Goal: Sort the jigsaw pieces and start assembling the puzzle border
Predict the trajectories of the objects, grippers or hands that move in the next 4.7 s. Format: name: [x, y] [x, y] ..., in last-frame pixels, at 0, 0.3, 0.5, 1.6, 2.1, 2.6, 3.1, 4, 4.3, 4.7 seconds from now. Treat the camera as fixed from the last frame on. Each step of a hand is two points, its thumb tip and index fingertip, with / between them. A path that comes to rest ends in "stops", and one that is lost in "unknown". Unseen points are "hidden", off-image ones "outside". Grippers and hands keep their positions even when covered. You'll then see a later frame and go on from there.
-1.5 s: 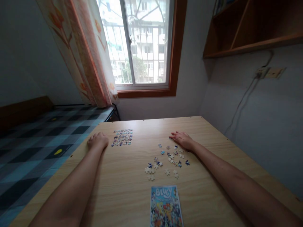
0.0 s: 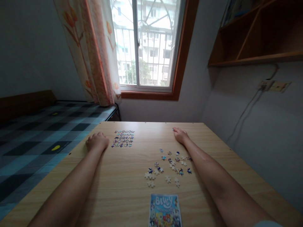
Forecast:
navy and white jigsaw piece: [178, 153] [178, 153] [178, 153] hidden hidden [184, 133] [180, 132] [179, 131] [177, 128] [175, 128]
right hand: [175, 132]/[172, 128] [174, 133]/[171, 129] [174, 132]/[173, 128] [178, 150]/[177, 134] [184, 134]/[186, 135] [184, 129]/[184, 132] [180, 132]/[179, 133] [181, 132]/[178, 132] [179, 133]/[177, 130] [176, 133]/[176, 128]

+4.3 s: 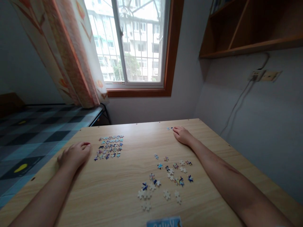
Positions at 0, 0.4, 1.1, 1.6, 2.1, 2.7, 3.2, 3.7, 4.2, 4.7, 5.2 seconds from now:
light blue patterned jigsaw piece: [156, 157] [156, 157] [156, 157] [156, 157] [156, 157] [162, 148] [176, 130] [174, 128] stops
right hand: [174, 133]/[172, 130] [172, 133]/[171, 128] [171, 134]/[170, 128] [170, 135]/[171, 128] [169, 135]/[168, 126] [164, 148]/[161, 149] [177, 131]/[175, 130] [177, 131]/[174, 128] [175, 132]/[173, 128] stops

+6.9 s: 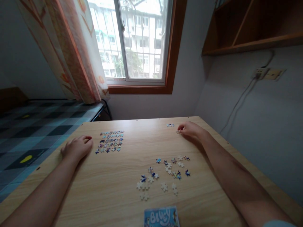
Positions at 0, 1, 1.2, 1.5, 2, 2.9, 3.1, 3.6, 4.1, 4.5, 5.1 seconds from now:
brownish patterned jigsaw piece: [178, 132] [176, 125] stops
turquoise jigsaw piece: [159, 161] [159, 161] [159, 161] [159, 161] [159, 161] [179, 131] [182, 127] [180, 126] stops
right hand: [181, 132]/[178, 132] [178, 126]/[176, 125] [178, 127]/[175, 125] [178, 127]/[175, 125] [171, 131]/[171, 131] [179, 130]/[181, 132] [184, 126]/[185, 128] [183, 128]/[180, 127] [181, 127]/[179, 125] [182, 126]/[180, 123] [153, 167]/[151, 170]

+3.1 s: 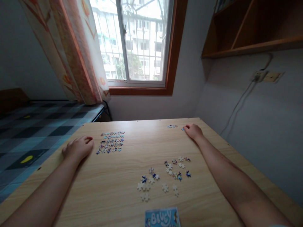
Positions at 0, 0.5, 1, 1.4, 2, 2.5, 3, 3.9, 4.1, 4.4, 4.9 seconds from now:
blue and cream jigsaw piece: [155, 176] [155, 176] [155, 176] [155, 176] [155, 176] [155, 176] [156, 173] [155, 173] [155, 174] [163, 153] [172, 128]
right hand: [185, 127]/[185, 129] [183, 129]/[181, 128] [181, 128]/[179, 127] [182, 127]/[180, 124] [154, 168]/[152, 170] [158, 179]/[155, 178] [160, 177]/[155, 177] [164, 176]/[154, 174] [163, 178]/[155, 175] [163, 181]/[157, 181] [172, 130]/[174, 128]

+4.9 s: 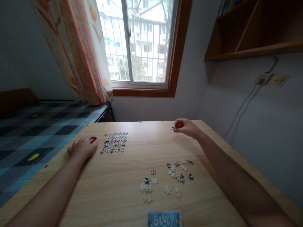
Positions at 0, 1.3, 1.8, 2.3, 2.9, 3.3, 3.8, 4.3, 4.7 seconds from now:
blue and cream jigsaw piece: [175, 129] [185, 128] stops
purple patterned jigsaw piece: [153, 172] [153, 172] [153, 172] [153, 172] [153, 172] [173, 139] [174, 134] [173, 132] [172, 131]
right hand: [175, 132]/[176, 130] [187, 129]/[184, 128] [187, 128]/[184, 126] [181, 127]/[178, 126] [157, 170]/[153, 173] [174, 139]/[170, 140] [178, 132]/[175, 133] [175, 133]/[173, 132] [175, 132]/[173, 131]

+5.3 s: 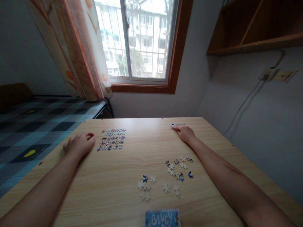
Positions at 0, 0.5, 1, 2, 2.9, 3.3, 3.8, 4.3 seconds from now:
dark multicolored jigsaw piece: [168, 162] [168, 162] [166, 159] [161, 164] stops
dark blue jigsaw piece: [145, 178] [145, 178] [145, 178] [145, 178] [177, 134] [176, 129] stops
right hand: [175, 129]/[172, 128] [174, 128]/[173, 127] [167, 156]/[172, 153] [159, 163]/[162, 162] [179, 134]/[178, 135] [178, 129]/[176, 129] stops

